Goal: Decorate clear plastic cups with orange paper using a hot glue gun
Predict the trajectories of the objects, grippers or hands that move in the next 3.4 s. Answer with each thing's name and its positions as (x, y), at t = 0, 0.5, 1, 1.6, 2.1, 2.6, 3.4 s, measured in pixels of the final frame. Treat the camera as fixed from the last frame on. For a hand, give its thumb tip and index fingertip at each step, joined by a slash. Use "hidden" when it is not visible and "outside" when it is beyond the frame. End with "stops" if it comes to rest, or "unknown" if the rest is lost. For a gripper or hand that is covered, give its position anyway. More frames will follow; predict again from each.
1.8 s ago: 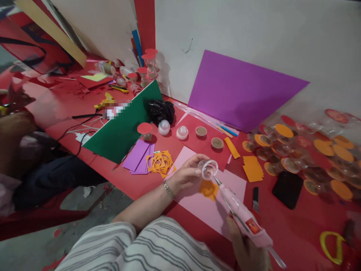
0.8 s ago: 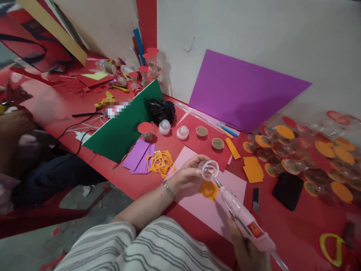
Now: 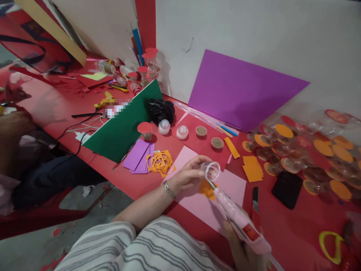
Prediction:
right hand: (221, 224)/(223, 211) (223, 225)/(226, 212) (222, 223)/(223, 212) (227, 219)/(226, 216) (226, 220)/(227, 219) (224, 220)/(226, 222) (224, 220)/(224, 217)

